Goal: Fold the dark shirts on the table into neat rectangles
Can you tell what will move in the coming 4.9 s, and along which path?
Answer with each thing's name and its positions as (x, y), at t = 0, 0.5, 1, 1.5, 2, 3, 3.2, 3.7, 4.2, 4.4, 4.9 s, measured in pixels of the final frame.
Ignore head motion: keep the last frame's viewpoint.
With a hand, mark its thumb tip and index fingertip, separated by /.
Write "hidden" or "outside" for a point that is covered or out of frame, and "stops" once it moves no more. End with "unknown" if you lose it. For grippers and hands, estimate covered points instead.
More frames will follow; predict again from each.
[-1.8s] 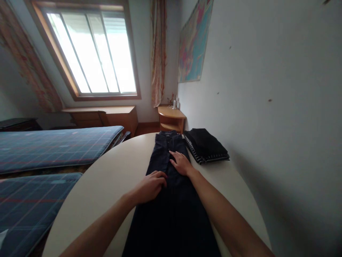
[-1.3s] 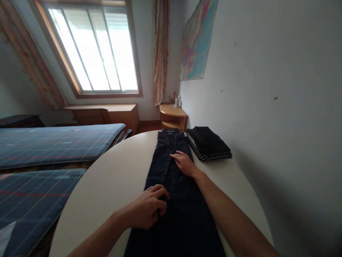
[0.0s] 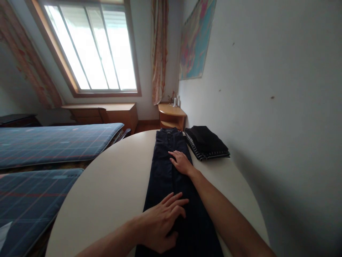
dark navy collared shirt: (172, 182) (172, 182) (172, 181) (175, 189) (175, 184) (173, 178) (174, 178) (174, 180) (174, 182) (174, 183) (172, 179)
left hand: (170, 238)/(188, 221) (170, 230)/(182, 230) (175, 249)/(192, 219) (180, 225)/(191, 211) (164, 175)/(164, 162) (163, 177)/(166, 162) (163, 177)/(166, 162) (163, 177)/(165, 163) (163, 175)/(165, 163) (163, 175)/(165, 163) (161, 161)/(164, 154)
right hand: (171, 159)/(169, 152) (171, 158)/(169, 151) (169, 158)/(168, 151) (170, 172)/(168, 159) (162, 148)/(163, 144) (155, 136)/(152, 136) (155, 137)/(153, 136) (150, 149)/(152, 144) (163, 147)/(161, 146) (167, 159)/(164, 154) (163, 158)/(163, 151)

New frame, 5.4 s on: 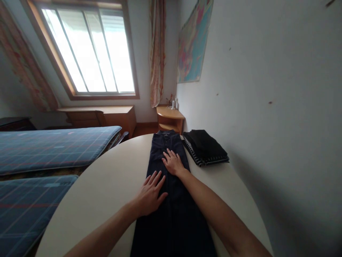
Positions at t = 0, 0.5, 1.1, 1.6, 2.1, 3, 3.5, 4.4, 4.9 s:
dark navy collared shirt: (170, 183) (169, 185) (169, 185) (169, 184) (169, 184) (169, 186) (169, 191) (169, 176) (168, 181)
left hand: (167, 194)/(166, 177) (167, 217)/(171, 192) outside/(170, 246) outside outside/(160, 228) (140, 216)/(148, 206) (137, 237)/(141, 232) (150, 166)/(153, 167) (150, 181)/(153, 174)
right hand: (162, 159)/(163, 153) (166, 201)/(167, 183) outside/(172, 224) outside/(170, 235) (182, 235)/(176, 232) (201, 231)/(195, 224) (205, 254)/(201, 249) (183, 161)/(181, 159) (182, 176)/(182, 172)

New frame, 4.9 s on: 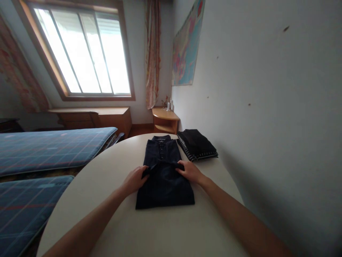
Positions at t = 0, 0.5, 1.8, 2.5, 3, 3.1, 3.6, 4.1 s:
dark navy collared shirt: (164, 175) (164, 200) (164, 179) (167, 204) (166, 198) (166, 192) (165, 188) (165, 191)
left hand: (147, 175)/(149, 169) (145, 199)/(147, 186) (153, 167)/(156, 162) (152, 188)/(154, 183) (148, 161)/(147, 161) (148, 154)/(147, 155) (147, 151)/(146, 150) (146, 155)/(146, 152)
right hand: (176, 170)/(176, 167) (179, 197)/(177, 186) (172, 167)/(171, 157) (177, 189)/(177, 183) (177, 161)/(176, 162) (175, 154)/(174, 155) (172, 151)/(170, 151) (169, 151)/(168, 150)

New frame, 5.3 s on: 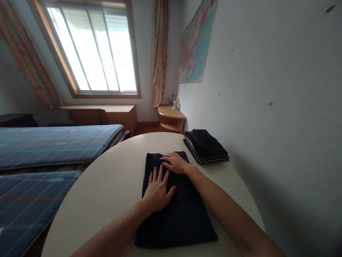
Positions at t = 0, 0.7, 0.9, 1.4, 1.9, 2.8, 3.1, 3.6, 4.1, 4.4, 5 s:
dark navy collared shirt: (173, 193) (164, 190) (164, 190) (168, 193) (167, 194) (169, 194) (169, 192) (160, 196) (147, 204) (152, 201) (151, 204)
left hand: (174, 187)/(168, 169) (173, 236)/(185, 227) (164, 209)/(167, 209) (157, 200)/(156, 181) (155, 184)/(151, 170) (168, 219)/(179, 195) (171, 216)/(177, 193) (136, 170)/(137, 172) (129, 164)/(134, 173) (134, 171)/(134, 173) (135, 170)/(139, 166)
right hand: (163, 163)/(160, 159) (172, 157)/(172, 154) (173, 160)/(180, 157) (181, 172)/(192, 174) (172, 177)/(172, 167) (193, 167)/(197, 167) (193, 162)/(194, 160) (175, 155)/(177, 152) (135, 177)/(133, 175) (130, 191)/(128, 190) (132, 201)/(134, 185)

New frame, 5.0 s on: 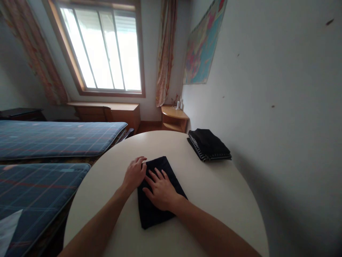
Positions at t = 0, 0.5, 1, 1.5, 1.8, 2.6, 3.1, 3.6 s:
dark navy collared shirt: (160, 191) (164, 192) (178, 180) (181, 177) (188, 163) (209, 137) (209, 138) (210, 139)
left hand: (144, 163)/(147, 160) (153, 169)/(154, 162) (169, 163)/(169, 156) (170, 160)/(166, 152) (166, 159)/(162, 154) (168, 162)/(162, 154) (169, 164)/(164, 155) (175, 166)/(172, 160)
right hand: (143, 189)/(143, 176) (171, 170)/(175, 169) (184, 165)/(188, 169) (187, 159)/(190, 160) (190, 146)/(191, 144) (213, 127)/(215, 126) (197, 132)/(201, 132) (183, 149)/(184, 143)

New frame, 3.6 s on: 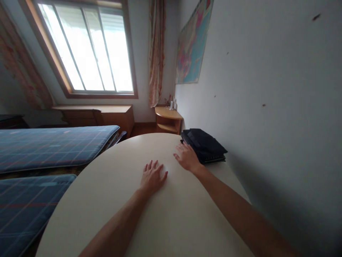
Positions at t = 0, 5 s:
dark navy collared shirt: (203, 141) (156, 116)
left hand: (167, 173)/(164, 166) (137, 46)/(140, 63)
right hand: (175, 154)/(176, 146) (194, 73)/(190, 72)

